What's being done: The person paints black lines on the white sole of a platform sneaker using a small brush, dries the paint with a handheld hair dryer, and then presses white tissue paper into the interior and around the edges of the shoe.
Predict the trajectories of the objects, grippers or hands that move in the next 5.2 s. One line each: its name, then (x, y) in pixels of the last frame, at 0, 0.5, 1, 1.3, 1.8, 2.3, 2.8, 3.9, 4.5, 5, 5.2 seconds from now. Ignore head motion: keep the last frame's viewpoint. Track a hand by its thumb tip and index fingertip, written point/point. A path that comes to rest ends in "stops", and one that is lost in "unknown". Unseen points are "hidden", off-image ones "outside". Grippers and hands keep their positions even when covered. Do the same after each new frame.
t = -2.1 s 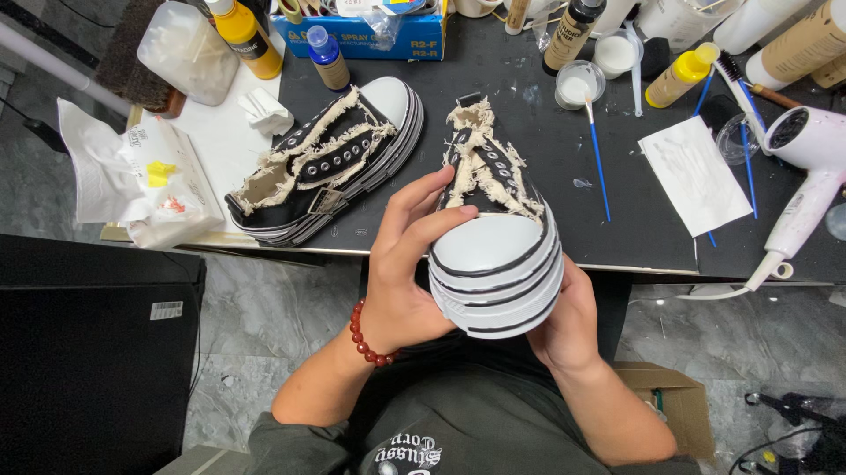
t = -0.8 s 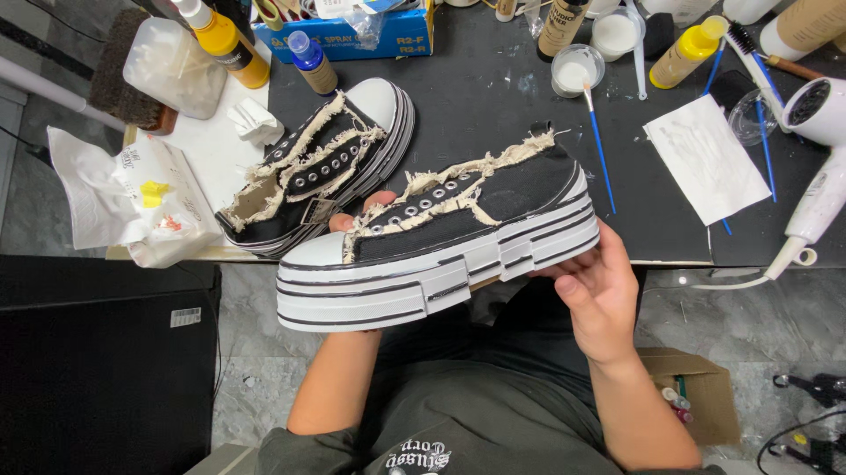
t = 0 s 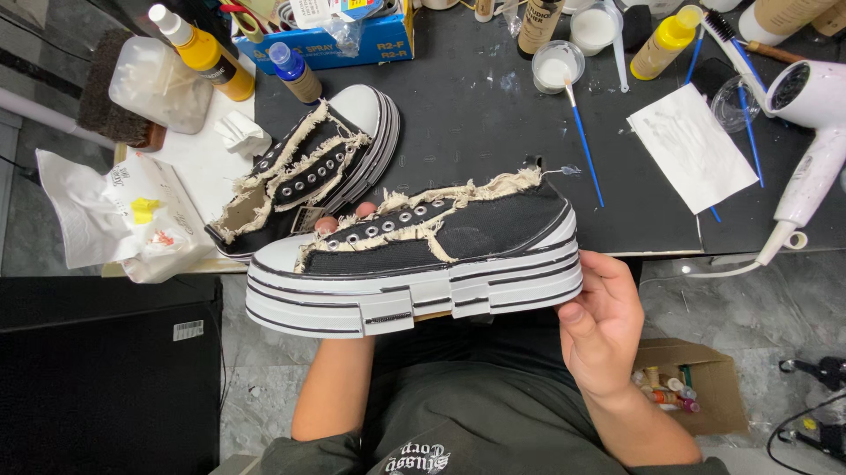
black frayed platform sneaker: (420, 257) (429, 271) (419, 276) (466, 240) (480, 237) (478, 237) (515, 255) (467, 274) (504, 245) (481, 231) (470, 227)
left hand: (333, 234)/(342, 205) (332, 237)/(347, 201) (324, 237)/(342, 195) (371, 239)/(399, 209) (383, 251)/(409, 218) (374, 245)/(410, 216) (408, 215)/(464, 191) (487, 208)/(548, 193) (377, 218)/(433, 184) (347, 238)/(393, 191) (343, 244)/(387, 196)
right hand: (569, 306)/(580, 253) (585, 318)/(582, 252) (564, 334)/(575, 265) (577, 331)/(614, 274) (601, 328)/(627, 273) (596, 326)/(618, 274) (537, 361)/(652, 326) (431, 394)/(447, 411) (528, 346)/(620, 305) (567, 331)/(611, 278) (568, 329)/(612, 261)

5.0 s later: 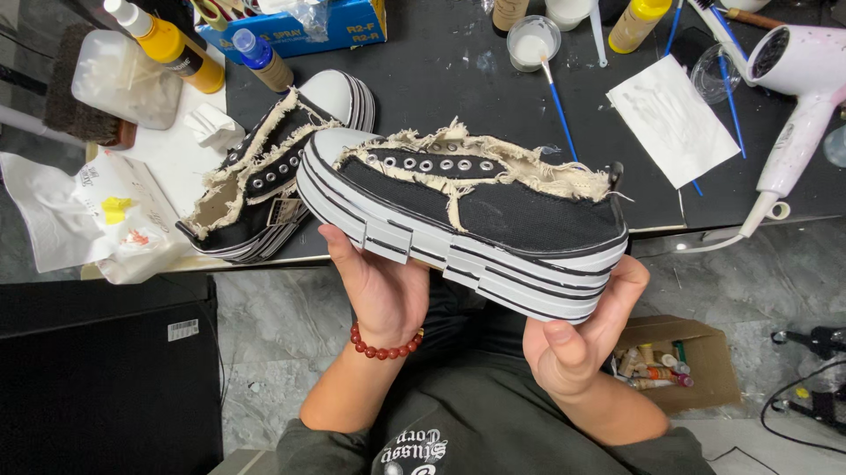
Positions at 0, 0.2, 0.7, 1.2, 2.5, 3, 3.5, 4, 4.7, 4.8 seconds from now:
black frayed platform sneaker: (463, 218) (451, 215) (435, 192) (402, 138) (429, 122) (436, 127) (443, 129) (443, 134) (435, 123) (435, 123)
small blue paintbrush: (559, 113) (559, 113) (559, 113) (559, 113) (558, 24) (557, 22) (556, 21) (555, 26) (595, 21) (616, 26)
left hand: (323, 231)/(371, 180) (319, 238)/(365, 186) (374, 238)/(356, 167) (368, 155)/(360, 98) (400, 120)/(405, 87) (407, 124)/(407, 91) (415, 127)/(412, 88) (408, 123)/(411, 89) (402, 121)/(397, 87) (401, 124)/(397, 88)
right hand: (555, 318)/(600, 261) (555, 316)/(601, 243) (538, 303)/(575, 230) (522, 250)/(545, 217) (537, 30)/(541, 43) (530, 31)/(536, 42) (535, 25)/(540, 34) (538, 25)/(538, 37) (586, 14)/(577, 42) (604, 16)/(592, 40)

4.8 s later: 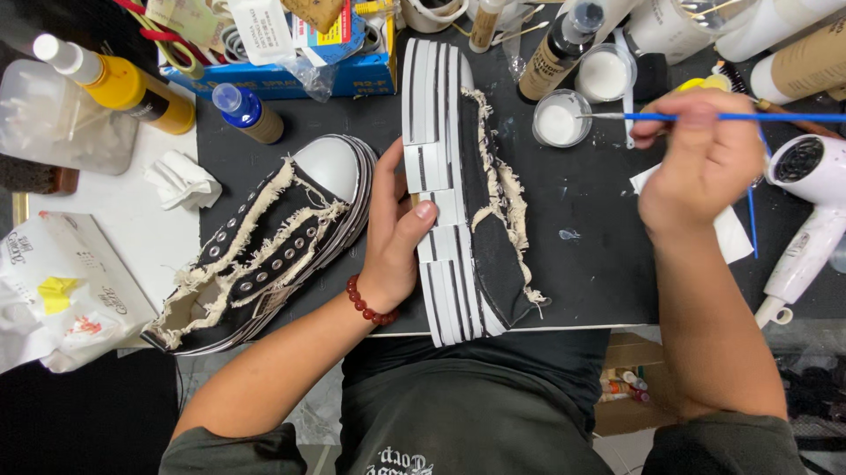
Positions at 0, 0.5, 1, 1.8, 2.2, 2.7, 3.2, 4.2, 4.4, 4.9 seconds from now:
small blue paintbrush: (707, 117) (602, 322) (571, 317) (586, 300) (582, 294) (561, 269) (556, 263) stops
left hand: (425, 209)/(412, 137) (447, 233)/(401, 145) (450, 227)/(401, 147) (467, 267)/(429, 185) (452, 258)/(429, 200) (454, 255)/(430, 201) (453, 256)/(429, 206) stops
right hand: (694, 100)/(664, 115) (598, 325)/(589, 293) (565, 321)/(566, 292) (581, 310)/(569, 283) (566, 312)/(564, 281) (552, 295)/(555, 278) (551, 291)/(550, 276) (550, 289)/(558, 278) (548, 290)/(557, 278) (541, 292)/(547, 280)

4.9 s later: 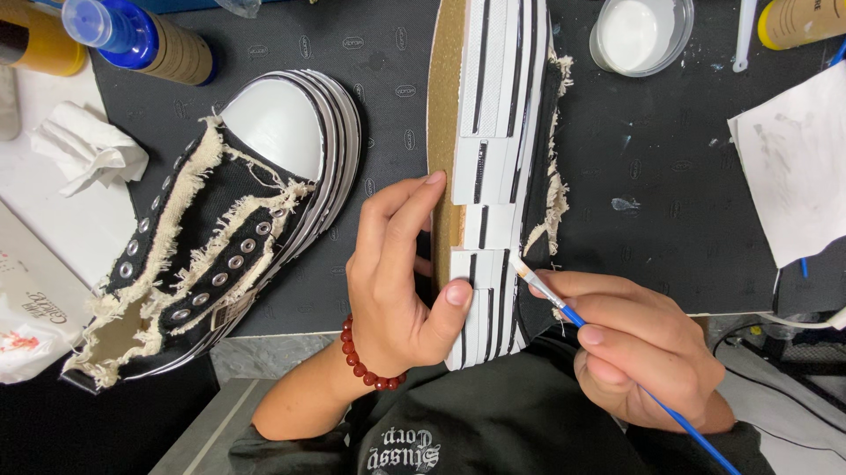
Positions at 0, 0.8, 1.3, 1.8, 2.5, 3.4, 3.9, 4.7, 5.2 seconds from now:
black frayed platform sneaker: (494, 178) (490, 180) (490, 182) (490, 182) (491, 183) (491, 185) (492, 188) (487, 197) (474, 209)
small blue paintbrush: (629, 372) (615, 377) (612, 379) (608, 382) (602, 393) (593, 415) (592, 429) (582, 447) outside
left hand: (466, 274)/(430, 183) (461, 271)/(426, 182) (463, 271)/(428, 182) (462, 272)/(427, 183) (463, 273)/(428, 183) (463, 274)/(428, 179) (464, 274)/(426, 184) (463, 281)/(424, 182) (426, 295)/(404, 189)
right hand: (593, 359)/(602, 321) (582, 364)/(592, 326) (579, 365)/(588, 334) (577, 372)/(582, 336) (572, 384)/(578, 349) (559, 390)/(572, 374) (549, 391)/(570, 389) (536, 413)/(559, 410) outside/(637, 431)

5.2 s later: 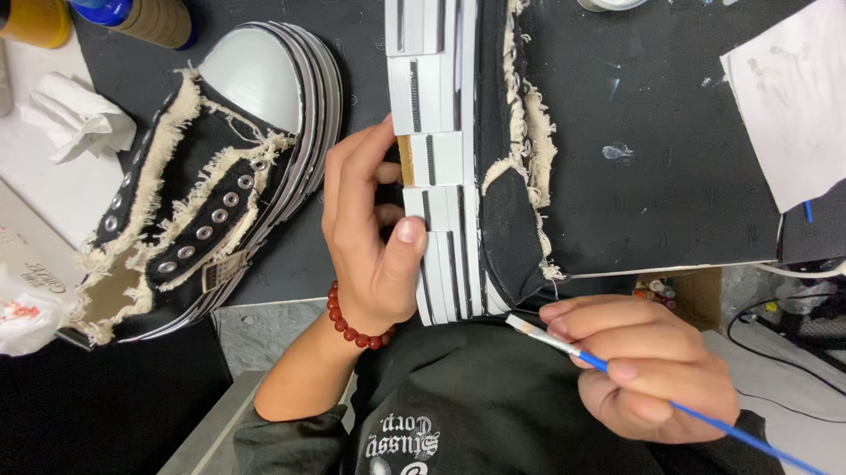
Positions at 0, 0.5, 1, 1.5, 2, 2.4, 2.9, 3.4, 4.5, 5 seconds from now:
black frayed platform sneaker: (460, 139) (456, 135) (447, 133) (378, 149) (368, 155) (368, 154) (364, 154) (364, 151) (355, 153) (341, 153)
small blue paintbrush: (661, 400) (715, 322) (664, 365) (661, 346) (631, 370) (661, 355) (628, 358) (630, 353) (668, 356) (680, 360)
left hand: (413, 221)/(392, 129) (409, 221)/(374, 113) (449, 246)/(355, 100) (481, 268)/(459, 208) (485, 280)/(461, 226) (484, 276)/(458, 216) (483, 279)/(450, 208) (484, 277)/(449, 206) (473, 275)/(436, 206) (464, 273)/(419, 202)
right hand: (658, 415)/(633, 357) (662, 308)/(688, 270) (580, 306)/(622, 285) (615, 335)/(646, 297) (572, 361)/(611, 321) (606, 336)/(638, 306) (574, 357)/(604, 313) (576, 343)/(604, 300) (615, 335)/(637, 304) (628, 332)/(647, 304)

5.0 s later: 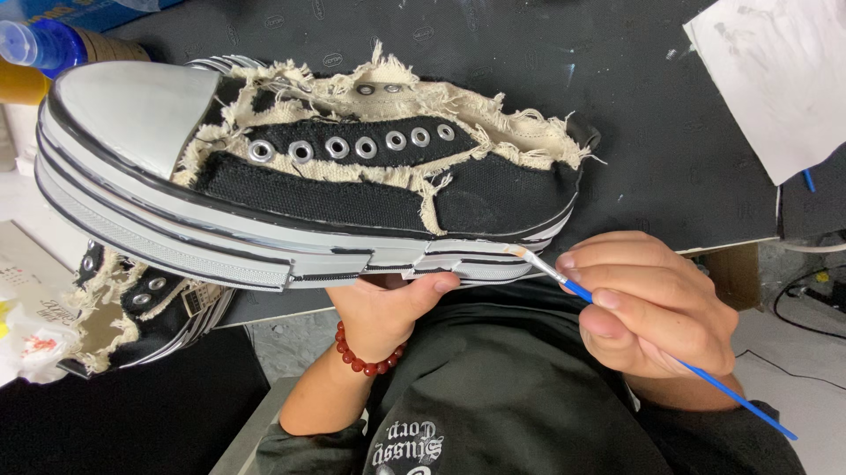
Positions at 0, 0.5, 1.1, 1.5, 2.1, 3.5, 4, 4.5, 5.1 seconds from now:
black frayed platform sneaker: (307, 178) (298, 184) (292, 181) (294, 183) (360, 187) (421, 435) (403, 463) (404, 439) outside
small blue paintbrush: (650, 342) (675, 343) (687, 324) (683, 323) (734, 312) outside outside outside outside
left hand: (442, 280)/(392, 215) (436, 282)/(385, 217) (426, 277)/(371, 211) (419, 277)/(371, 213) (431, 270)/(349, 179) (478, 456)/outside (476, 463)/outside (457, 452)/outside outside
right hand: (592, 318)/(612, 286) (615, 312)/(633, 290) (631, 293)/(642, 270) (624, 289)/(639, 270) (721, 293)/(715, 270) outside outside outside outside

